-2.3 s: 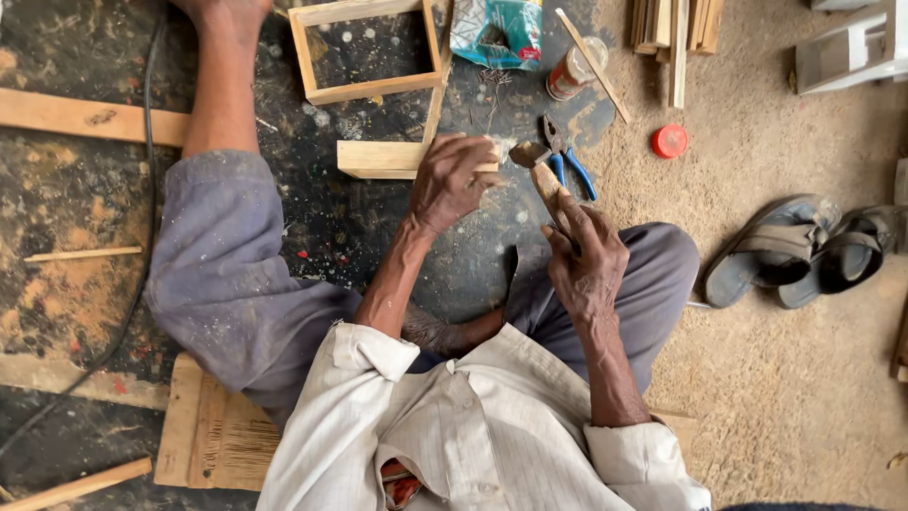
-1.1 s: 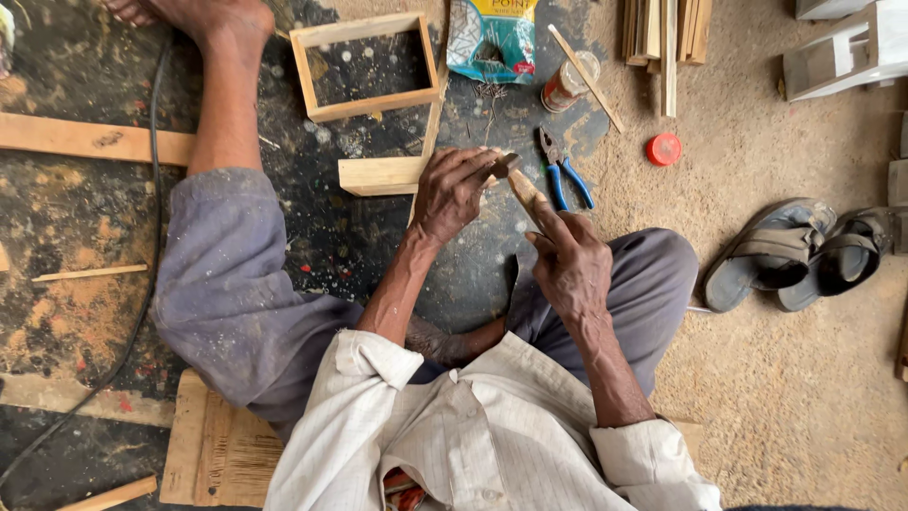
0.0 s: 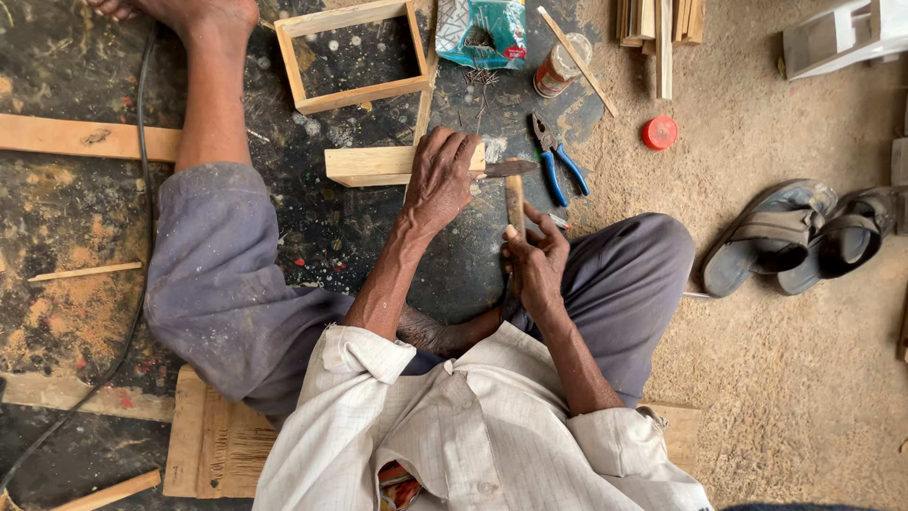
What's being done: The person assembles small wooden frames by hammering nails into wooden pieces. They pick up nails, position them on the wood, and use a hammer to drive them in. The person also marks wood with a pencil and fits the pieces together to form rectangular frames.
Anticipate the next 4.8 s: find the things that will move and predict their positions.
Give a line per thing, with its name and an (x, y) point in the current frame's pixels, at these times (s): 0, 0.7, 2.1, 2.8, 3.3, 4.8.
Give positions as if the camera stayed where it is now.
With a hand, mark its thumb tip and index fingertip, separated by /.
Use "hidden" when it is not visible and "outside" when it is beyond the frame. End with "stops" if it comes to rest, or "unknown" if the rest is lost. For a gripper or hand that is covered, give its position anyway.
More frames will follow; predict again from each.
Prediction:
wooden-handled hammer: (514, 196) (532, 172) (518, 172) (510, 174) (508, 174) (529, 173)
right hand: (507, 230)/(519, 206) (533, 216)/(548, 191) (530, 220)/(531, 182) (532, 223)/(529, 185) (536, 231)/(525, 187) (539, 214)/(541, 187)

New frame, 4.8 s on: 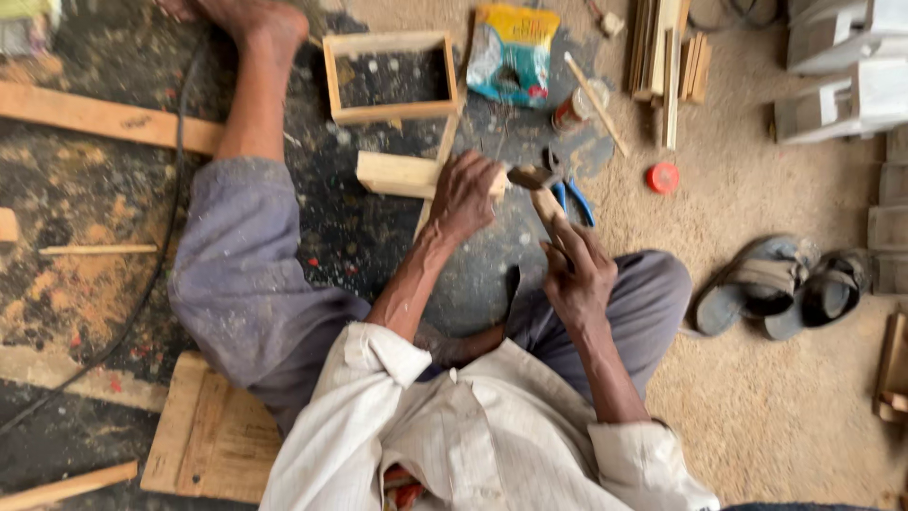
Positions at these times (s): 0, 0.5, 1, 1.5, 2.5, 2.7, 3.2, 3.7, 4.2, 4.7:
wooden-handled hammer: (543, 200) (540, 199) (537, 197) (536, 196) (548, 224) (538, 239) (523, 238) stops
pale rectangular wooden frame: (420, 176) (420, 176) (420, 175) (420, 176) (422, 176) (434, 170) (423, 171) (439, 183) stops
left hand: (484, 191)/(498, 164) (486, 193)/(495, 165) (482, 198)/(494, 166) (482, 199)/(494, 167) (484, 193)/(498, 159) (474, 181)/(460, 171) (392, 156)/(391, 147) (471, 175)/(481, 156) (471, 143)/(484, 132) (504, 130)/(499, 140)
right hand: (549, 240)/(554, 214) (548, 243)/(552, 217) (544, 242)/(548, 215) (543, 242)/(544, 213) (540, 259)/(559, 227) (535, 270)/(552, 235) (520, 271)/(533, 232) (512, 269)/(532, 233) (512, 263)/(531, 225) (511, 261)/(530, 224)

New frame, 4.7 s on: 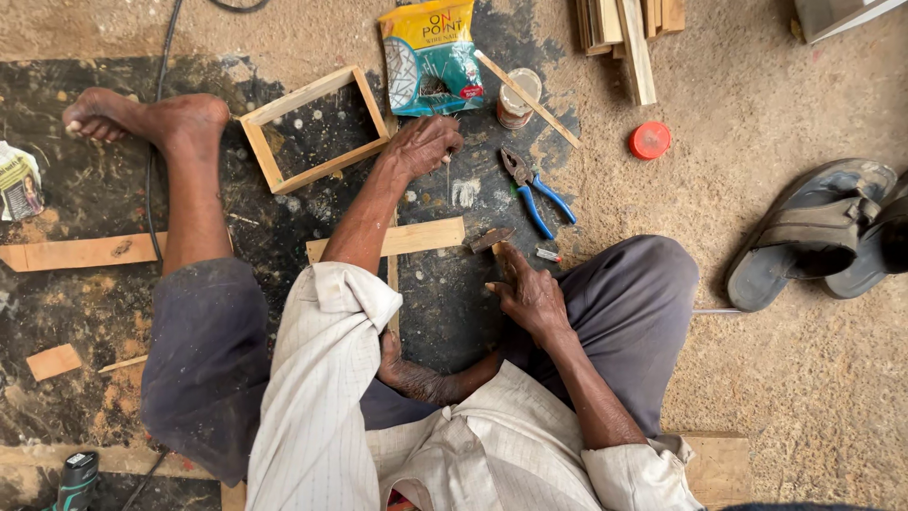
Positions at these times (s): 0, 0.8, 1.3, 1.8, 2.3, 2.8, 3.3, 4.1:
wooden-handled hammer: (501, 251) (502, 252) (504, 250) (505, 249) (507, 249) (532, 238) (514, 226) (491, 233)
left hand: (457, 144)/(455, 155) (455, 155)/(454, 150) (470, 138)/(467, 154) (485, 149)/(491, 145) (443, 197)/(457, 191) (458, 209)/(465, 201) (457, 215)/(455, 194) (459, 217)/(453, 197)
right hand: (492, 287)/(506, 240) (491, 284)/(506, 241) (492, 282)/(508, 241) (493, 280)/(509, 239) (497, 281)/(513, 239) (522, 275)/(543, 233) (526, 270)/(540, 234) (519, 274)/(515, 239)

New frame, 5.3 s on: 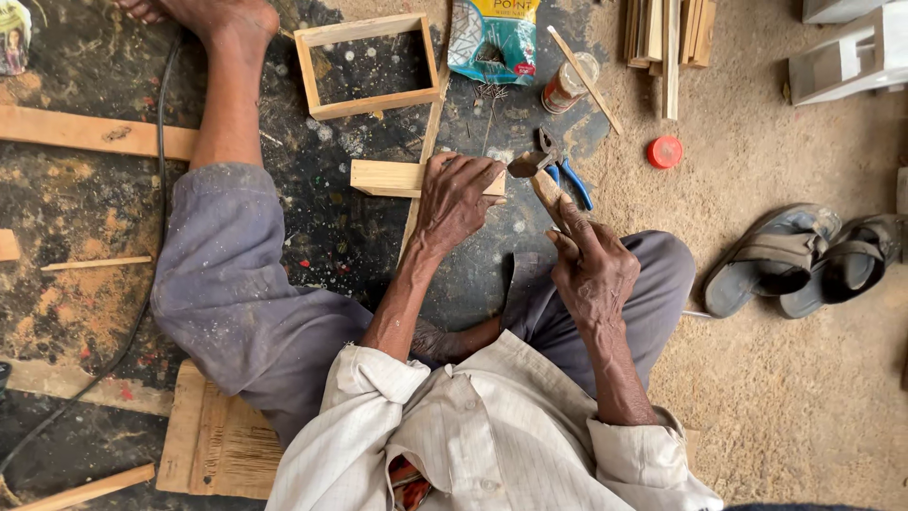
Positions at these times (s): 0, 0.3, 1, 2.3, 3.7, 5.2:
left hand: (498, 200)/(500, 167) (483, 187)/(501, 166) (493, 191)/(499, 169) (493, 195)/(490, 168) (488, 194)/(490, 162) (493, 198)/(489, 149)
right hand: (570, 237)/(568, 200) (559, 231)/(555, 200) (567, 239)/(550, 198) (556, 239)/(551, 201) stops

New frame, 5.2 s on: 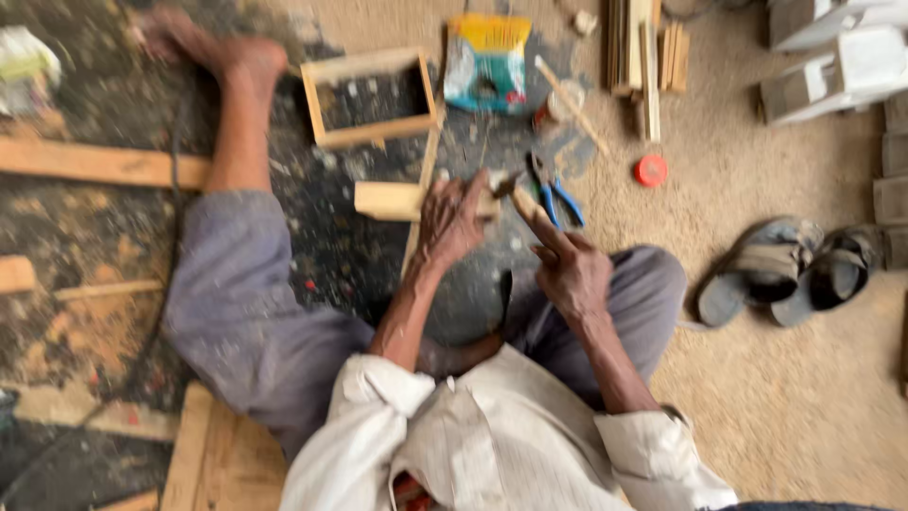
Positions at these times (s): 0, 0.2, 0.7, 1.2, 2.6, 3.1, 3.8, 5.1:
wooden-handled hammer: (525, 204) (527, 208) (520, 217) (543, 231) hidden hidden (515, 237) (512, 200)
pale rectangular wooden frame: (411, 202) (414, 201) (415, 203) (415, 202) (433, 216) (432, 214) (421, 203) (418, 212)
left hand: (489, 218)/(484, 172) (490, 216)/(485, 170) (490, 219)/(484, 170) (473, 214)/(467, 177) (377, 222)/(369, 203) (379, 219)/(369, 201) (416, 208)/(390, 180) (444, 214)/(429, 171)
right hand: (545, 254)/(540, 218) (543, 244)/(544, 215) (547, 256)/(542, 226) (542, 262)/(558, 231) (502, 219)/(497, 202) (501, 216)/(496, 198) (513, 270)/(528, 225) (503, 231)/(517, 204)

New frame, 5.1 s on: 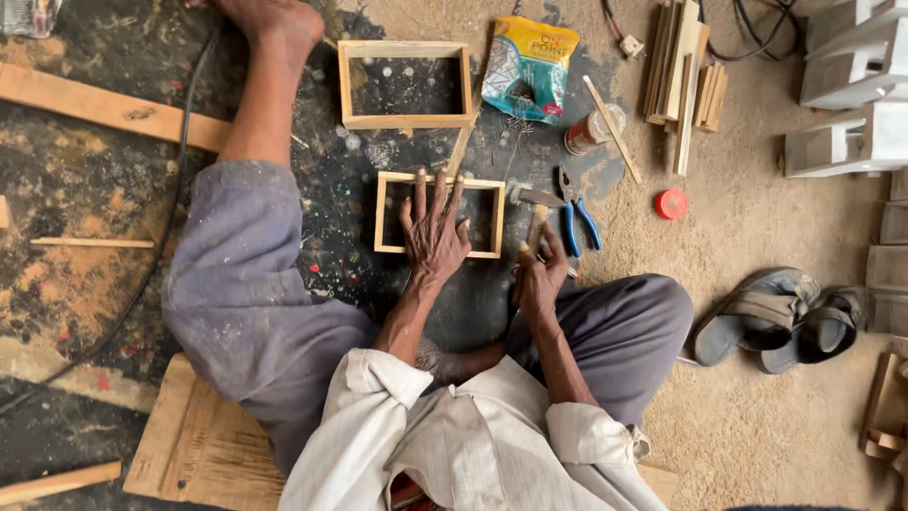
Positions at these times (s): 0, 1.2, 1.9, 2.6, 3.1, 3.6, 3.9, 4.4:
wooden-handled hammer: (538, 219) (520, 203) (492, 195) (615, 247) stops
pale rectangular wooden frame: (440, 216) (480, 237) (487, 233) (489, 234) (490, 223) (488, 223) (491, 221) (447, 206)
left hand: (465, 221)/(457, 176) (509, 245)/(506, 205) (511, 247)/(507, 207) (434, 226)/(426, 205) (438, 216)/(428, 187) (439, 213)/(432, 192) (429, 210)/(431, 189) (390, 204)/(387, 184)
right hand: (522, 248)/(539, 222) (529, 241)/(537, 206) (508, 245)/(501, 205) (567, 252)/(574, 248) (527, 245)/(545, 220) (534, 244)/(545, 223) (537, 242)/(549, 221) (511, 229)/(528, 191)

